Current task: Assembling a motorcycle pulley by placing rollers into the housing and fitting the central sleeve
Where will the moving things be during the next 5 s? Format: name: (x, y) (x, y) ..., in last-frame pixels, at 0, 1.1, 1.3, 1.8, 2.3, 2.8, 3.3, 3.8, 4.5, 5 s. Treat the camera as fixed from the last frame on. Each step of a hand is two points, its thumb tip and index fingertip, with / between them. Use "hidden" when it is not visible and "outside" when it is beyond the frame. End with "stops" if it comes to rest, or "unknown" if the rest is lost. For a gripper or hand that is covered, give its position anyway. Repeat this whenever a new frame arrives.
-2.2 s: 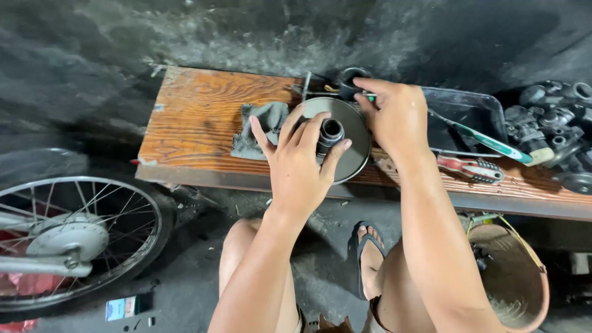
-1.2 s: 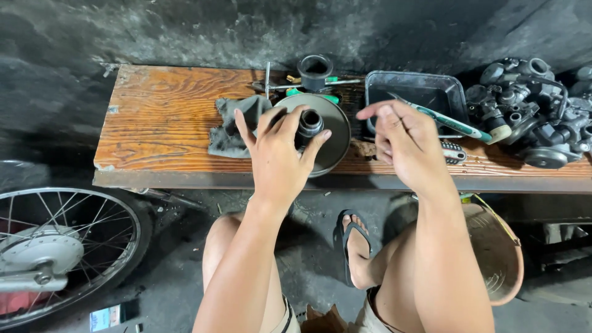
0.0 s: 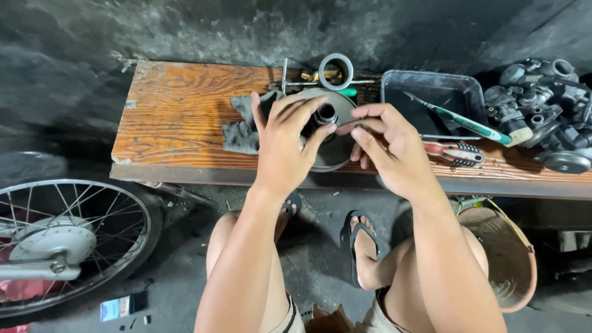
left hand: (335, 126)/(326, 98) (327, 144)/(324, 142) stops
right hand: (358, 131)/(353, 116) (334, 146)/(336, 140) (331, 143)/(334, 140) (330, 138)/(331, 138) stops

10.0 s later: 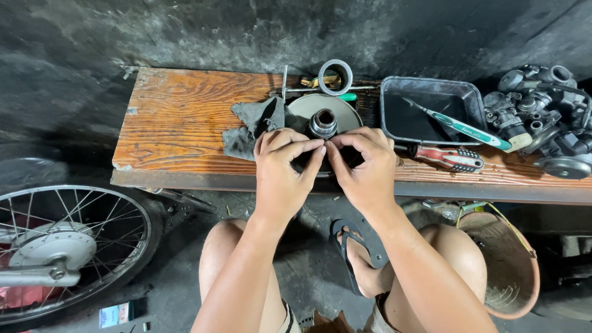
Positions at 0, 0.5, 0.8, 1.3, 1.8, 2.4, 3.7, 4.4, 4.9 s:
left hand: (323, 146)/(324, 141) (325, 147)/(324, 141) (324, 147)/(324, 143) (323, 148)/(324, 143) (323, 146)/(326, 142) (322, 146)/(324, 143) (320, 151)/(323, 110) (319, 146)/(316, 148) (319, 146)/(316, 149)

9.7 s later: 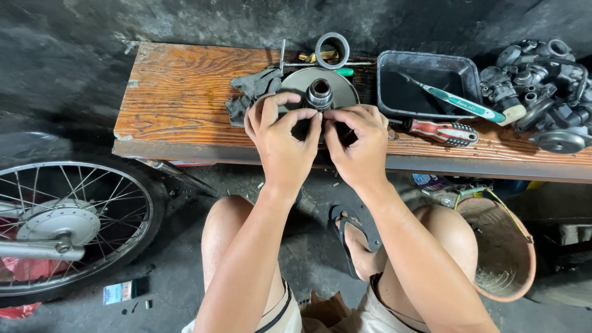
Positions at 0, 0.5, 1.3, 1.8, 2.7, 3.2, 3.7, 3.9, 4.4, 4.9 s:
small metal roller pin: (322, 112) (322, 113) (323, 112) (322, 112) (323, 115) hidden hidden hidden (346, 107) (338, 134)
left hand: (318, 112)/(317, 116) (317, 113)/(307, 77) (324, 114)/(317, 117) (319, 114)/(318, 115) (313, 116)/(312, 107) (300, 114)/(310, 84) (304, 110)/(314, 82) (302, 111)/(316, 83) (301, 108)/(307, 93) (335, 133)/(340, 129)
right hand: (329, 121)/(323, 116) (328, 120)/(322, 115) (327, 121)/(325, 116) (328, 123)/(324, 116) (328, 122)/(324, 118) (322, 112)/(327, 117) (319, 114)/(326, 118) (318, 114)/(326, 118) (343, 114)/(352, 110) (344, 134)/(344, 139)

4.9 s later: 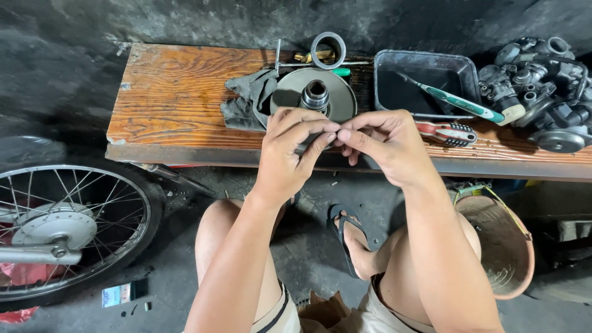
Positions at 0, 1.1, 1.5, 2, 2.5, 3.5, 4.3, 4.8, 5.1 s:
small metal roller pin: (337, 133) (334, 140) (335, 143) (339, 140) (335, 143) (339, 130) (319, 114) stops
left hand: (333, 132)/(339, 128) (321, 91)/(323, 73) (323, 91)/(325, 74) (324, 90)/(323, 76) (322, 91)/(322, 77) (325, 91)/(307, 61) (314, 119)/(314, 114) stops
right hand: (343, 133)/(343, 138) (336, 149)/(338, 140) (339, 152)/(340, 143) (342, 149)/(344, 139) (339, 151)/(341, 141) (339, 140)/(344, 129) (323, 114)/(323, 114) stops

